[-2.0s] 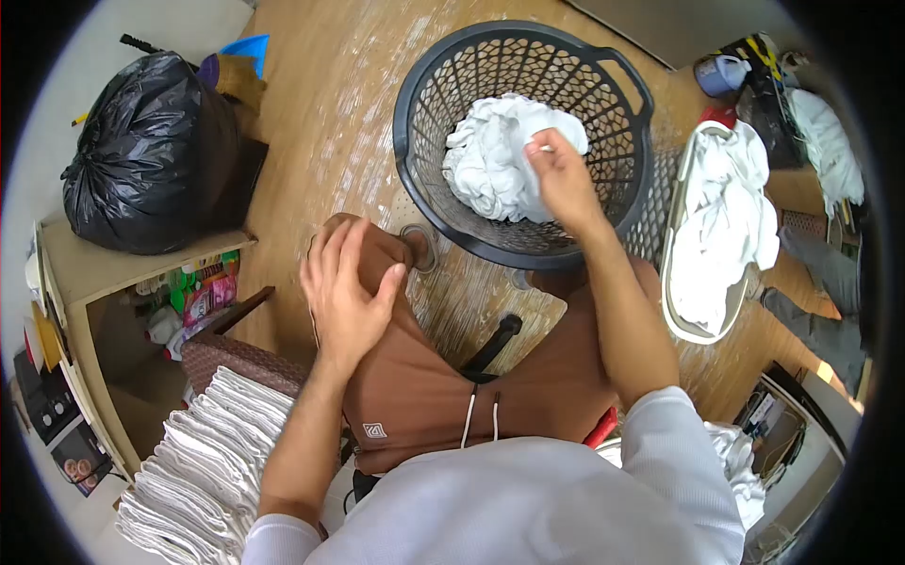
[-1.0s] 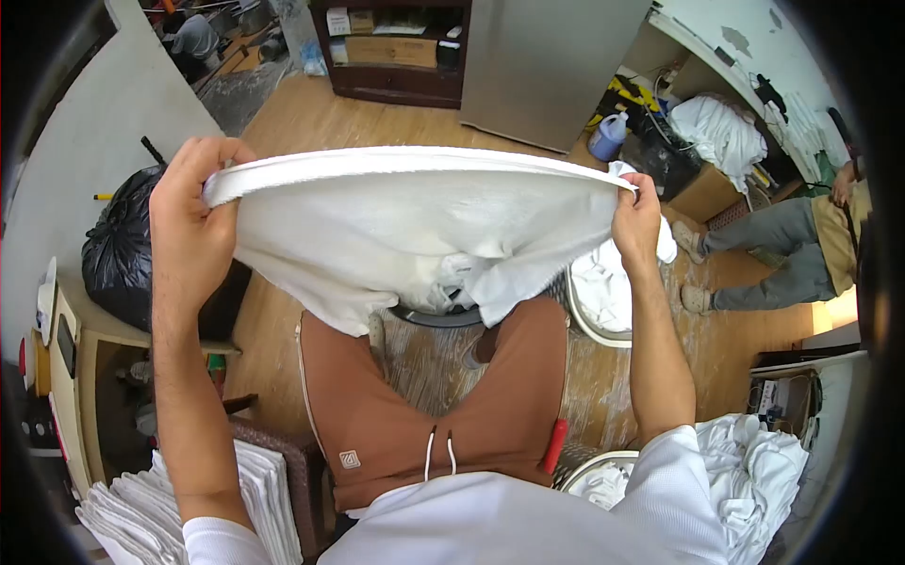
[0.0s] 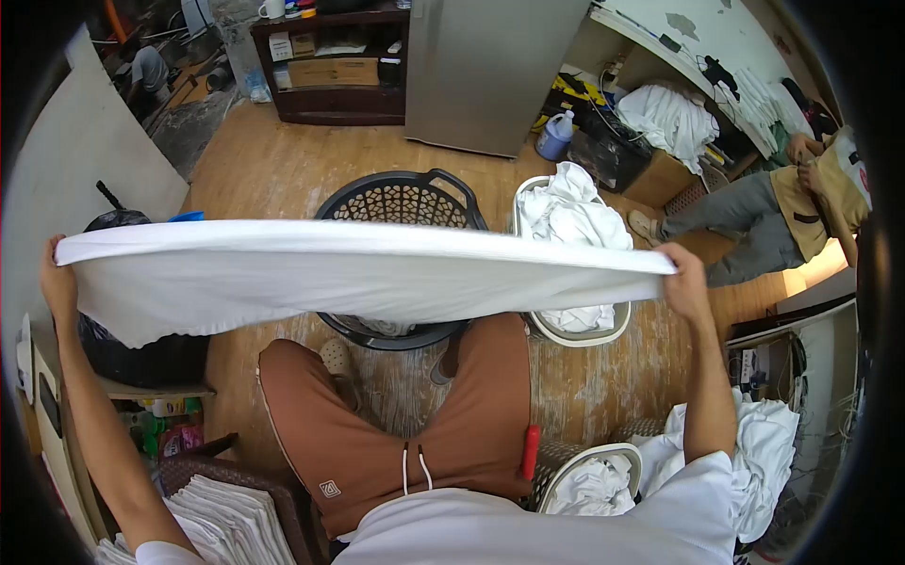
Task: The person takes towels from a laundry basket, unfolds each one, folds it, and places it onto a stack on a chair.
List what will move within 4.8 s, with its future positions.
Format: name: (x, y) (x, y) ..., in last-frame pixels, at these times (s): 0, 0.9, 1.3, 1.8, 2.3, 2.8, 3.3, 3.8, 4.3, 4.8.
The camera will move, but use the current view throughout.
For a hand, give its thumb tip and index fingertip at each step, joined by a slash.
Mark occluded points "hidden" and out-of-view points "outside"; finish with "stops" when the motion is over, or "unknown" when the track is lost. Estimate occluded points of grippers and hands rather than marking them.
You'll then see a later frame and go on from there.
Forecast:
white towel: (361, 271) (386, 324) (318, 279) (277, 319) (293, 300) (285, 246) (308, 237) (344, 227) (406, 221) (488, 220)
left hand: (59, 260)/(60, 238) (81, 299)/(83, 298) (46, 250)/(54, 257) (252, 216)/(264, 231) (277, 265)/(284, 240) (323, 269)/(308, 259) (309, 241)/(313, 210) (287, 259)/(283, 230) (312, 304)/(299, 305) (367, 366)/(354, 356)
right hand: (661, 266)/(653, 259) (748, 233)/(736, 221) (721, 225)/(711, 210) (384, 331)/(327, 313) (294, 266)/(288, 236) (257, 202)/(263, 183) (290, 148)/(303, 110) unknown

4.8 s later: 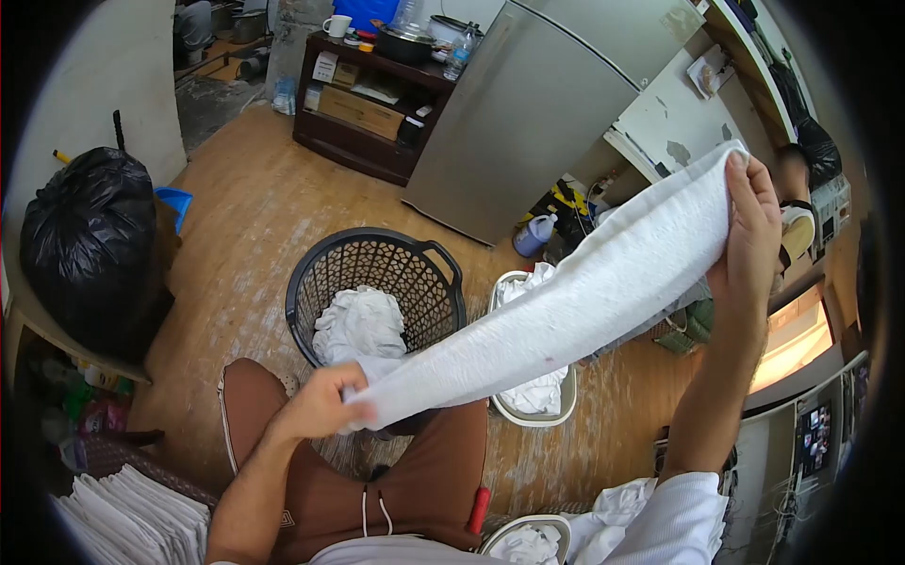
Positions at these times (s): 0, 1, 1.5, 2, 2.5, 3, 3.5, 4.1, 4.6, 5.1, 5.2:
white towel: (559, 314) (493, 288) (499, 324) (490, 348) (513, 382) (511, 344) (517, 345) (506, 347) (432, 261) (460, 171) (437, 249)
left hand: (380, 406)/(365, 395) (445, 347)/(440, 345) (310, 338)/(307, 299) (456, 378)/(469, 361) (430, 381)/(427, 370) (341, 379)/(343, 377) (287, 346)/(297, 333) (261, 352)/(266, 340) (123, 135)/(139, 128) (119, 64)/(143, 48) (103, 79)/(128, 64)
right hand: (736, 154)/(724, 155) (685, 131)/(663, 126) (677, 199)/(678, 171) (662, 264)/(677, 222) (715, 323)/(721, 276) (814, 211)/(801, 204) (830, 234)/(821, 227) (808, 245)/(800, 240) (751, 274)/(746, 265) (688, 271)/(685, 262) (636, 286)/(634, 276)

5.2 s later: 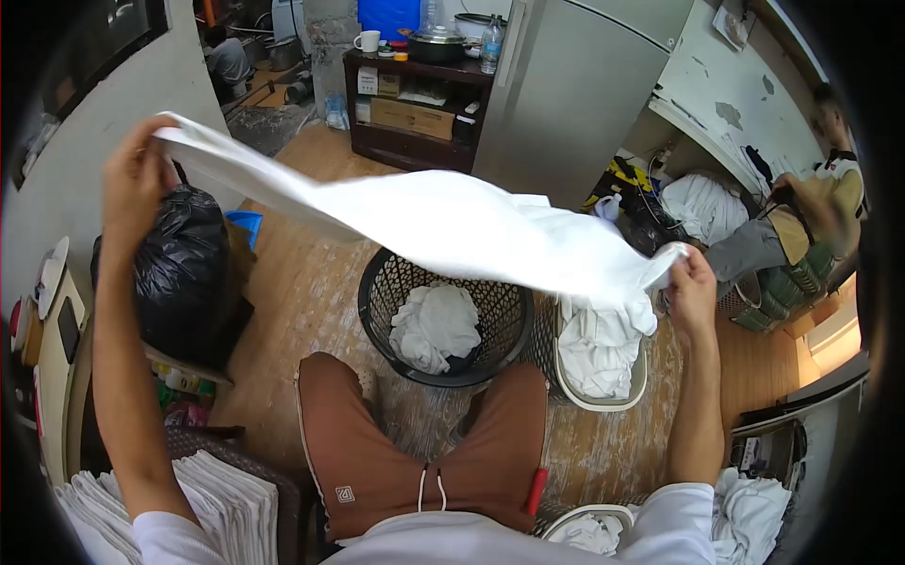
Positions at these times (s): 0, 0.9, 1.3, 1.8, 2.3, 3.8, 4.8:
white towel: (452, 229) (440, 165) (427, 381) (425, 454) (417, 425) (440, 428) (450, 428)
left hand: (157, 136)/(175, 122) (52, 203)/(54, 182) (145, 438)/(136, 416) (120, 514)/(96, 486) (263, 391)/(265, 389) (307, 343)/(324, 360) (247, 458)/(250, 450)
right hand: (680, 252)/(678, 242) (792, 263)/(789, 241) (686, 450)/(690, 442) (733, 482)/(734, 471) (577, 385)/(567, 386) (578, 382)/(549, 395) (633, 451)/(631, 448)

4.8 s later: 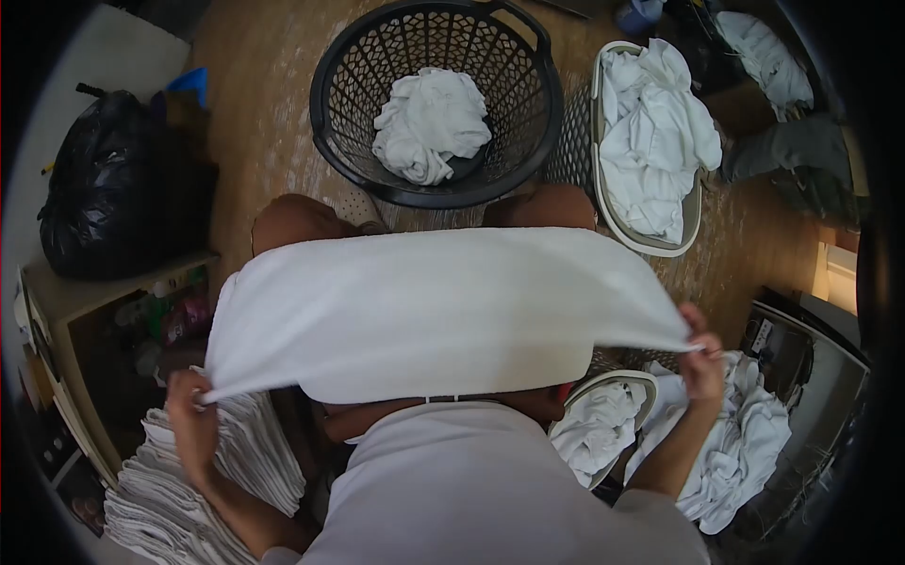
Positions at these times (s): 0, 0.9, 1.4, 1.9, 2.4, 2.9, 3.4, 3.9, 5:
white towel: (441, 311) (429, 314) (427, 295) (400, 305) (421, 307) (425, 291) (440, 251) (470, 269) hidden
left hand: (206, 396)/(202, 390) (244, 373)/(248, 371) (234, 339)/(232, 333) (247, 249)/(257, 249) (246, 271)/(267, 269) (173, 276)/(187, 270) (284, 176)/(302, 162) (465, 176)/(424, 157) (76, 491)/(64, 446)
right hand: (692, 354)/(690, 347) (616, 328)/(619, 307) (604, 287)/(597, 276) (608, 250)/(585, 250) (618, 250)/(592, 251) (680, 250)/(670, 244) (670, 186)/(642, 132) (473, 176)/(462, 152) unknown

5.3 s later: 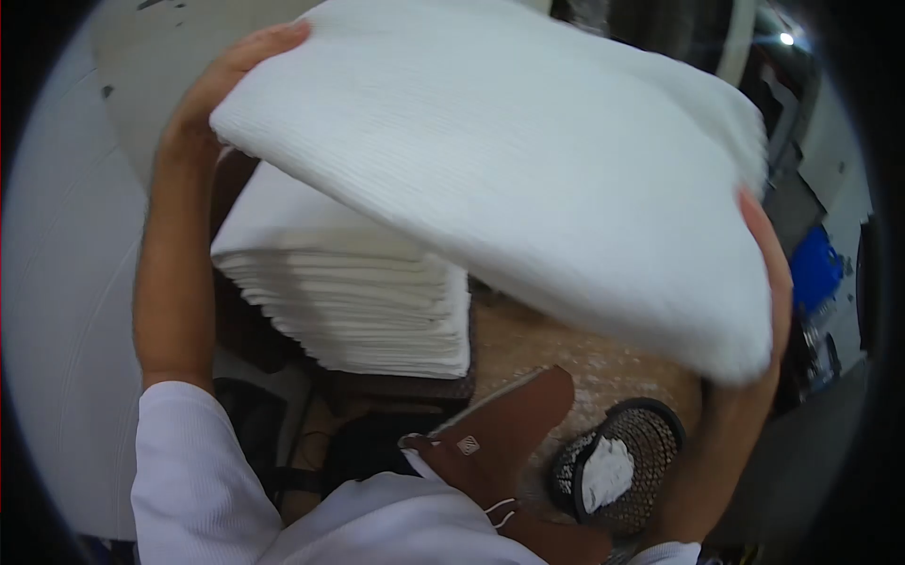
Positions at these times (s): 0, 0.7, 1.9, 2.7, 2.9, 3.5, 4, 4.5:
white towel: (516, 162) (341, 185) (394, 149) stops
left hand: (309, 25)/(334, 41) (241, 170)/(248, 179) (336, 204)/(334, 167) (321, 187)/(328, 152) (312, 150)/(313, 115) (501, 402)/(509, 371) (583, 426)/(602, 398) (594, 420)/(608, 396)
right hand: (744, 202)/(709, 177) (419, 170)/(439, 157) (478, 287)/(479, 265) (496, 277)/(492, 284) (545, 295)/(541, 300) (620, 359)/(633, 340) (583, 488)/(583, 494) (576, 468)/(575, 467)

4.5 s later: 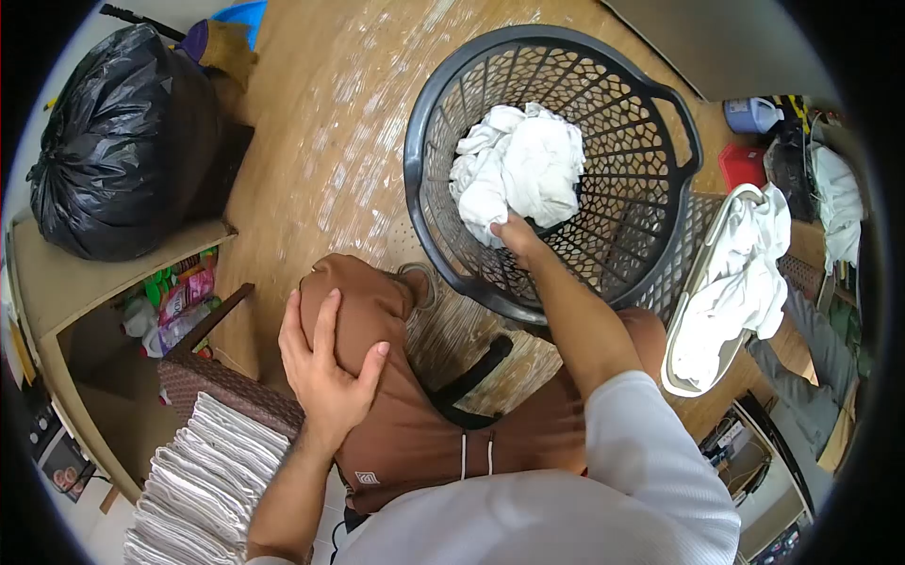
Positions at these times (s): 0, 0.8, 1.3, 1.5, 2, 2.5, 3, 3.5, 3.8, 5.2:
white towel: (515, 172) outside (587, 530) (593, 558) outside outside outside hidden outside hidden
left hand: (376, 344)/(334, 294) (537, 487)/(585, 440) (519, 465)/(544, 459) (514, 489)/(533, 491) (488, 535)/(492, 536) outside outside (328, 491)/(366, 484) (179, 479)/(167, 482) unknown
right hand: (489, 224)/(488, 214) (539, 526)/(530, 495) (506, 525)/(501, 515) (574, 518)/(586, 487) outside/(560, 557) outside/(519, 562) outside unknown

